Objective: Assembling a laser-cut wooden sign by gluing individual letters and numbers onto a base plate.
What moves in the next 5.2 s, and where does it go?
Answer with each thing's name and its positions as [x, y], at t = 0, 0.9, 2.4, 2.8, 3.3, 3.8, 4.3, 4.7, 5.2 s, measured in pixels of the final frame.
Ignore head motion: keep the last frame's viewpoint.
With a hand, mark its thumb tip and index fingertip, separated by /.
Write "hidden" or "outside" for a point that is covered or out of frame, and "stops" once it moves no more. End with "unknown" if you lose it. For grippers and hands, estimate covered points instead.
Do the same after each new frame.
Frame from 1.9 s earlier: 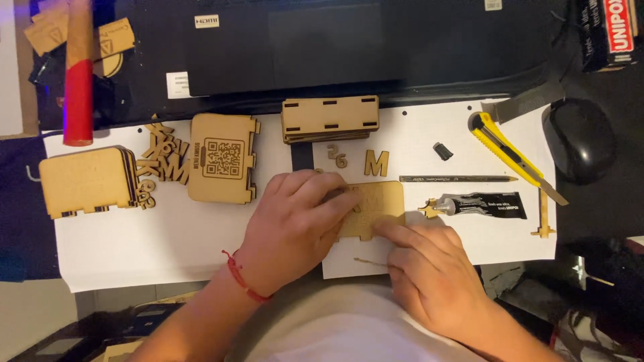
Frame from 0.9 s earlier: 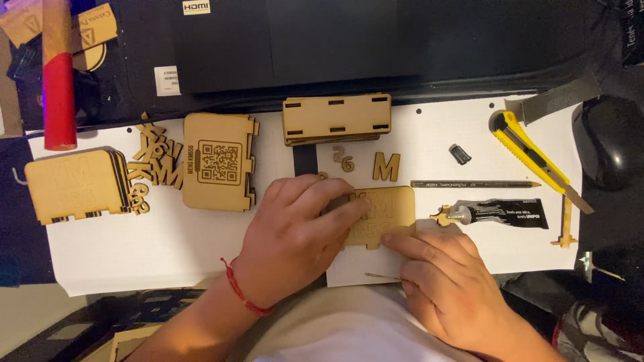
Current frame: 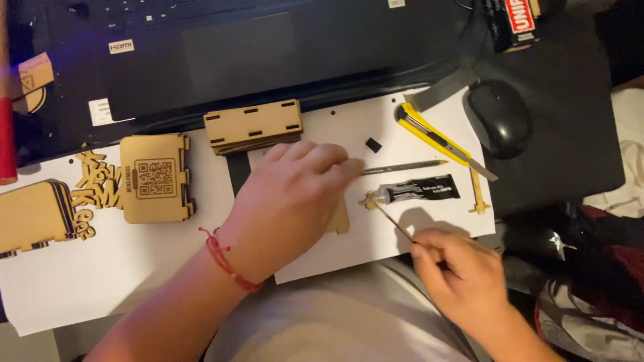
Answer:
wooden letter M: [313, 163] [313, 163] [313, 163] [313, 163] [313, 163] [313, 163] [316, 165] [324, 180] [337, 206]
thin wooden applicator stick: [399, 227] [386, 242] [389, 233] [389, 230] [384, 226] [415, 225] [438, 230] [449, 246] [460, 245]
left hand: [332, 189]/[358, 171] [422, 166]/[433, 172] [407, 191]/[425, 180] [410, 186]/[423, 178] [453, 191]/[436, 172] [291, 193]/[277, 191] [275, 181]/[298, 181] [310, 166]/[299, 180] [312, 166]/[312, 172]
right hand: [417, 247]/[418, 241] [401, 257]/[404, 251] [396, 236]/[393, 236] [398, 236]/[395, 235] [398, 241]/[397, 238] [430, 233]/[431, 229] [477, 232]/[478, 235] [478, 243]/[488, 262] [482, 245]/[500, 261]

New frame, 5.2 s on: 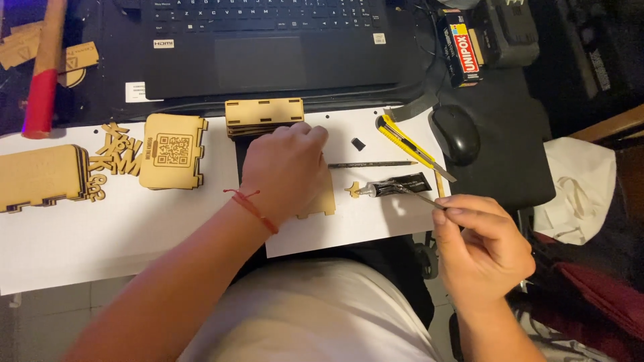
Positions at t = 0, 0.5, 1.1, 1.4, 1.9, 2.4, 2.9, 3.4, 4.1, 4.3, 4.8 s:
wooden letter M: [328, 178] [344, 195] [344, 228] [342, 229] [346, 230] [347, 231] [351, 220] [354, 234] [359, 239] stops
thin wooden applicator stick: [423, 198] [427, 216] [380, 225] [379, 232] [381, 228] [384, 227] [381, 220] [390, 239] [400, 234] [401, 245] [400, 237]
left hand: [309, 154]/[307, 160] [321, 192]/[356, 160] [317, 222]/[357, 197] [319, 227]/[350, 198] [321, 226]/[354, 197] [320, 225]/[351, 202] [349, 255]/[346, 203] [345, 270]/[352, 210] [348, 272]/[357, 215] stops
right hand: [440, 209]/[452, 217] [441, 223]/[447, 213] [408, 235]/[400, 225] [410, 239]/[402, 232] [415, 237]/[407, 227] [415, 233]/[406, 225] [415, 229]/[406, 222] [423, 248]/[416, 237] [427, 241]/[418, 231] [424, 254]/[414, 240] [425, 241]/[416, 232]

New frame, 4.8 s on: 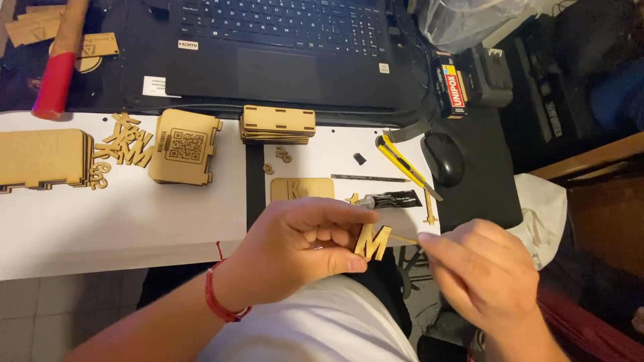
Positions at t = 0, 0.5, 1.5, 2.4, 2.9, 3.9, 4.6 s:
wooden letter M: [372, 242] [372, 243] [418, 186] [379, 154] [336, 181] [332, 188] [324, 192]
thin wooden applicator stick: [409, 239] [406, 251] [371, 225] [374, 214] [396, 203] [364, 220] [374, 212]
left hand: [364, 271]/[375, 221] [365, 270]/[376, 221] [409, 196]/[420, 179] [372, 168]/[384, 145] [330, 193]/[341, 172] [324, 202]/[337, 178] [317, 207]/[328, 182]
right hand: [430, 244]/[424, 235] [435, 253]/[424, 249] [382, 241]/[370, 236] [382, 231]/[373, 224] [406, 225]/[395, 221] [367, 240]/[357, 228] [371, 239]/[366, 225]

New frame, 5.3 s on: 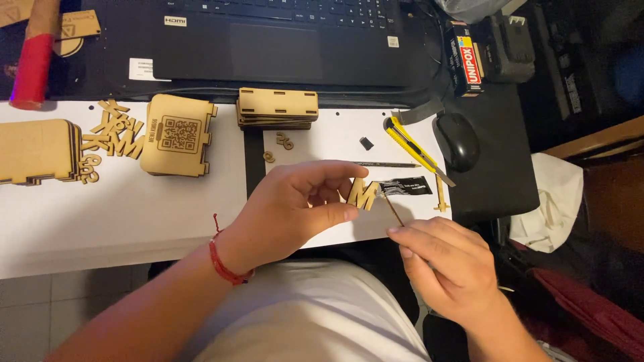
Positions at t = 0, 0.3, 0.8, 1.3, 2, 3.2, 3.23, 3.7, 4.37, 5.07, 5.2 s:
wooden letter M: [362, 194] [366, 198] [376, 197] [383, 192] [386, 189] [386, 177] [386, 177] [376, 178] [376, 180] [384, 184] [383, 184]
thin wooden applicator stick: [395, 214] [395, 213] [410, 204] [413, 201] [414, 210] [400, 198] [400, 200] [407, 181] [444, 176] [445, 181] [447, 182]
left hand: [356, 213]/[364, 180] [359, 219]/[367, 183] [369, 216]/[379, 180] [375, 210]/[387, 176] [380, 208]/[390, 175] [378, 194]/[391, 161] [378, 194]/[391, 161] [368, 198]/[378, 159] [367, 198]/[380, 164] [377, 201]/[388, 166] [378, 201]/[387, 167]
right hand: [406, 242]/[393, 234] [414, 235]/[394, 227] [432, 225]/[418, 218] [441, 217]/[429, 208] [448, 218]/[432, 213] [422, 203]/[404, 199] [419, 204]/[401, 201] [428, 188]/[411, 181] [474, 186]/[460, 177] [481, 190]/[465, 181] [486, 190]/[469, 181]

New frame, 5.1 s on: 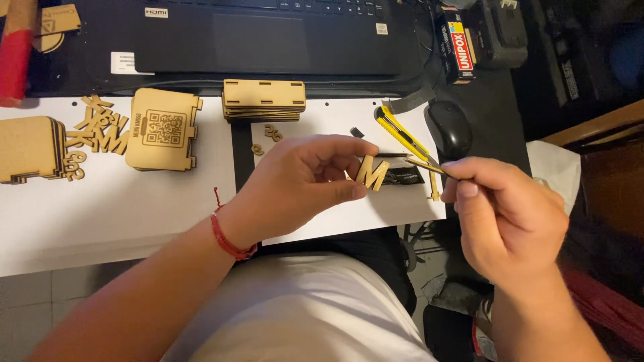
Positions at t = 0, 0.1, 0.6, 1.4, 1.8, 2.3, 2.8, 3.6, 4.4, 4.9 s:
wooden letter M: [371, 173] [371, 173] [372, 175] [376, 181] [379, 189] [383, 193] [384, 191] [384, 185] [385, 182] [385, 180]
thin wooden applicator stick: [432, 168] [434, 169] [412, 174] [413, 180] [420, 189] [411, 187] [408, 212] [423, 201] [404, 199] [398, 195]
left hand: [365, 191]/[376, 155] [366, 190]/[374, 155] [366, 195]/[377, 158] [367, 201]/[378, 164] [369, 208]/[383, 171] [371, 213]/[390, 172] [374, 213]/[387, 170] [377, 212]/[377, 171] [380, 207]/[379, 168] [377, 204]/[380, 165]
right hand: [468, 176]/[452, 167] [473, 176]/[456, 168] [451, 185]/[427, 176] [446, 186]/[428, 179] [448, 193]/[432, 186] [431, 197]/[418, 187] [424, 218]/[409, 210] [447, 206]/[429, 197] [419, 212]/[409, 197] [419, 216]/[414, 199]

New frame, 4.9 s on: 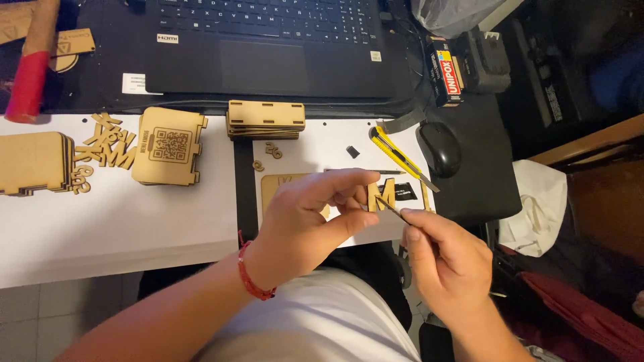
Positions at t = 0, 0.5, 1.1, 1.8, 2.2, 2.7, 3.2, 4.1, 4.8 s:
wooden letter M: [381, 195] [384, 203] [386, 210] [392, 225] [394, 227] [392, 224] [393, 217] [391, 213] [388, 212]
thin wooden applicator stick: [393, 210] [413, 207] [408, 199] [405, 202] [409, 202] [415, 200] [426, 205] [426, 211] [424, 210]
left hand: [374, 218]/[377, 182] [373, 221]/[387, 185] [372, 226]/[386, 181] [378, 240]/[391, 208] [379, 241]/[395, 209] [378, 243]/[389, 206] [380, 236]/[390, 203] [379, 236]/[383, 196] [376, 233]/[382, 197]
right hand: [413, 230]/[409, 214] [447, 215]/[442, 210] [440, 201]/[436, 195] [434, 190]/[423, 186] [441, 186]/[427, 181] [450, 190]/[437, 184] [456, 206]/[447, 198] [459, 214]/[452, 211] [454, 213]/[450, 208]

